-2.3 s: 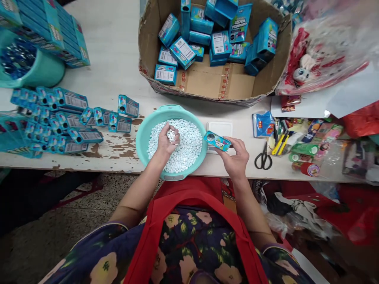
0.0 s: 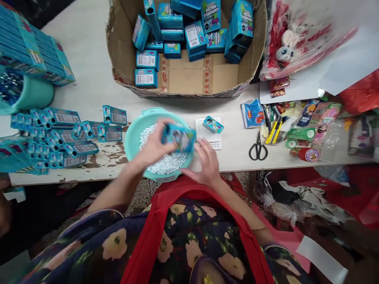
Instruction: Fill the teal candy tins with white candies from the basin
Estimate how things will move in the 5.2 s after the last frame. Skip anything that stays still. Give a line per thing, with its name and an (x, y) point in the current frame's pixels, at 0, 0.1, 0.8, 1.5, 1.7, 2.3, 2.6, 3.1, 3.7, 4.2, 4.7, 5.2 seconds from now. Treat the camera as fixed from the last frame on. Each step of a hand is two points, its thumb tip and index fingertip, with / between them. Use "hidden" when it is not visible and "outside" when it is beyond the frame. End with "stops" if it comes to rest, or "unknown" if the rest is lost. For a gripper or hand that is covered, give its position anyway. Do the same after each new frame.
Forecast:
teal candy tin: (213, 125) (213, 125) (127, 109) (116, 118) stops
teal candy tin: (179, 138) (183, 158) (219, 165) (194, 161) (189, 159) (167, 159) (167, 160) (162, 161) (167, 154) (161, 156) (161, 158) (170, 163)
left hand: (185, 150)/(182, 128) (194, 168)/(194, 149) (146, 115)/(133, 105) (177, 138)/(174, 133) (186, 144)/(182, 140) (149, 140)/(153, 142) (153, 137)/(156, 141) (153, 140)/(156, 148) (161, 132)/(161, 137) (158, 134)/(159, 138) (158, 136)/(161, 139) (175, 129)/(175, 132)
right hand: (192, 169)/(202, 150) (186, 172)/(194, 149) (220, 169)/(231, 152) (200, 163)/(206, 150) (193, 161)/(201, 151) (173, 162)/(174, 153) (172, 162)/(174, 153) (168, 165)/(171, 155) (172, 160)/(175, 151) (166, 162)/(171, 153) (169, 163)/(171, 154) (173, 169)/(183, 157)

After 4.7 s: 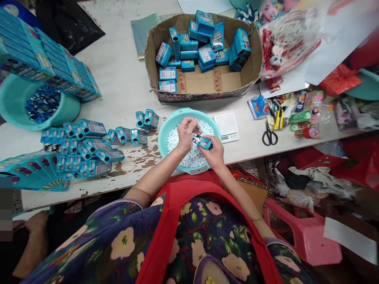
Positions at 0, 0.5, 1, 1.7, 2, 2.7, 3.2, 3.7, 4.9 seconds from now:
teal candy tin: (204, 143) (210, 147) (212, 146) (204, 144) (206, 144) (208, 141) (205, 140) (208, 141) (235, 117)
teal candy tin: (168, 87) (168, 87) (168, 87) (168, 87) (168, 87) (168, 87) (168, 87) (168, 87) (178, 70)
left hand: (205, 121)/(204, 127) (204, 123)/(203, 127) (203, 137)/(199, 142) (204, 122)/(201, 128) (208, 122)/(204, 128) (210, 118)/(208, 129) (208, 116)/(206, 128) (206, 114)/(206, 129) (192, 90)/(179, 89)
right hand: (207, 150)/(208, 142) (211, 154)/(216, 145) (213, 153)/(219, 146) (204, 150)/(208, 142) (205, 150)/(210, 141) (207, 149)/(212, 141) (204, 148)/(209, 139) (208, 148)/(213, 139) (260, 136)/(267, 135)

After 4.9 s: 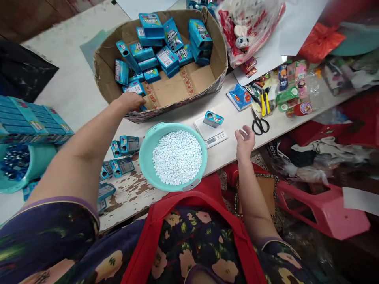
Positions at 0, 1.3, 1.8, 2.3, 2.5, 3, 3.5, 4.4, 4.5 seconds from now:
teal candy tin: (213, 119) (187, 115) (135, 134) (133, 137) stops
teal candy tin: (135, 89) (229, 172) (221, 163) (221, 165) (223, 162) (221, 157) (210, 169) (190, 166) (189, 166)
left hand: (160, 104)/(146, 107) (194, 125)/(191, 112) (147, 133)/(138, 133) (200, 148)/(198, 146) (198, 155)/(196, 155) (190, 148)/(191, 152) (183, 141)/(185, 147) (188, 146)/(186, 148) (187, 147)/(185, 147)
right hand: (244, 134)/(252, 129) (242, 167)/(240, 165) (235, 160)/(232, 159) (224, 169)/(233, 160) (232, 164)/(238, 153) (218, 160)/(233, 151) (222, 170)/(227, 159) (193, 171)/(198, 161) (192, 171)/(196, 161)

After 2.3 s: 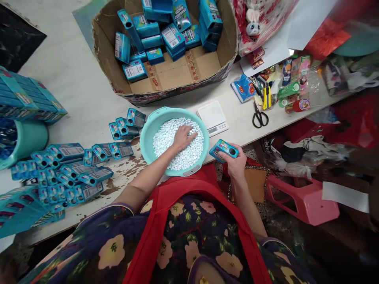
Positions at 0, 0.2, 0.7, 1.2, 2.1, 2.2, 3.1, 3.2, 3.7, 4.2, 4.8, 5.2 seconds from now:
teal candy tin: (224, 151) (226, 148) (222, 146) (214, 153) (194, 149) (193, 150) (190, 148) (190, 148) (192, 149) (186, 150) (188, 147) (187, 147)
left hand: (202, 136)/(199, 134) (199, 143)/(197, 143) (192, 134)/(193, 139) (187, 126)/(188, 133) (195, 128)/(192, 130) (194, 128)/(191, 130) (190, 129)/(193, 131) (186, 128)/(192, 130) (197, 147)/(195, 143) (180, 133)/(181, 135) (184, 126)/(183, 132) (184, 127)/(185, 138)
right hand: (226, 156)/(235, 148) (234, 151)/(240, 142) (219, 149)/(233, 142) (225, 155)/(230, 146) (196, 155)/(201, 146) (195, 155)/(199, 146) (190, 153)/(196, 143) (191, 154)/(196, 144) (196, 157)/(202, 146) (191, 156)/(195, 147) (190, 154)/(194, 145) (190, 153)/(193, 144)

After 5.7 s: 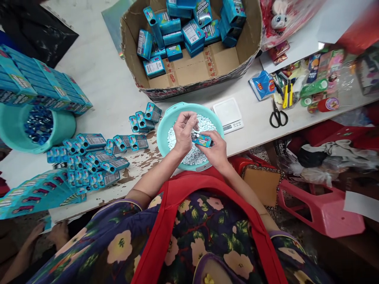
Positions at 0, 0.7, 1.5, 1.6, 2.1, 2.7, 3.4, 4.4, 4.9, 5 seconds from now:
teal candy tin: (202, 140) (208, 138) (220, 139) (223, 141) (269, 158) (263, 160) (259, 157) (245, 152) (217, 147) (215, 147)
left hand: (204, 119)/(204, 121) (203, 118)/(207, 121) (224, 140)/(234, 138) (226, 142)/(236, 140) (242, 146)/(242, 141) (240, 140)/(242, 135) (240, 138)/(242, 135) (199, 128)/(198, 134) (208, 116)/(209, 131) (215, 121)/(212, 135)
right hand: (205, 146)/(206, 138) (207, 147)/(212, 136) (214, 146)/(220, 138) (217, 146)/(222, 140) (270, 161)/(280, 160) (265, 163)/(273, 161) (262, 161)/(269, 158) (246, 159)/(254, 153) (219, 155)/(225, 145) (215, 153)/(220, 144)

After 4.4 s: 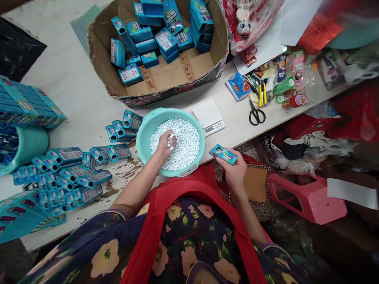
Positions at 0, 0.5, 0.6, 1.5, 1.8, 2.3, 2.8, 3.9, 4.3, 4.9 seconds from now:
teal candy tin: (223, 154) (195, 152) (193, 152) (208, 132) (213, 109) (213, 107) (213, 107) (121, 150) (127, 150) (127, 150)
teal candy tin: (130, 75) (130, 75) (130, 75) (130, 75) (130, 75) (131, 69) hidden (223, 143) (224, 147) (221, 149)
left hand: (180, 133)/(179, 139) (180, 123)/(183, 137) (184, 127)/(185, 141) (190, 139)/(187, 140) (152, 86)/(155, 82) (148, 84)/(145, 85) unknown
right hand: (225, 161)/(233, 154) (198, 160)/(203, 149) (194, 158)/(198, 149) (210, 141)/(218, 130) (216, 114)/(223, 107) (247, 136)/(253, 134) (216, 151)/(216, 145) (232, 147)/(238, 142) (228, 152)/(239, 144) (222, 148)/(232, 142)

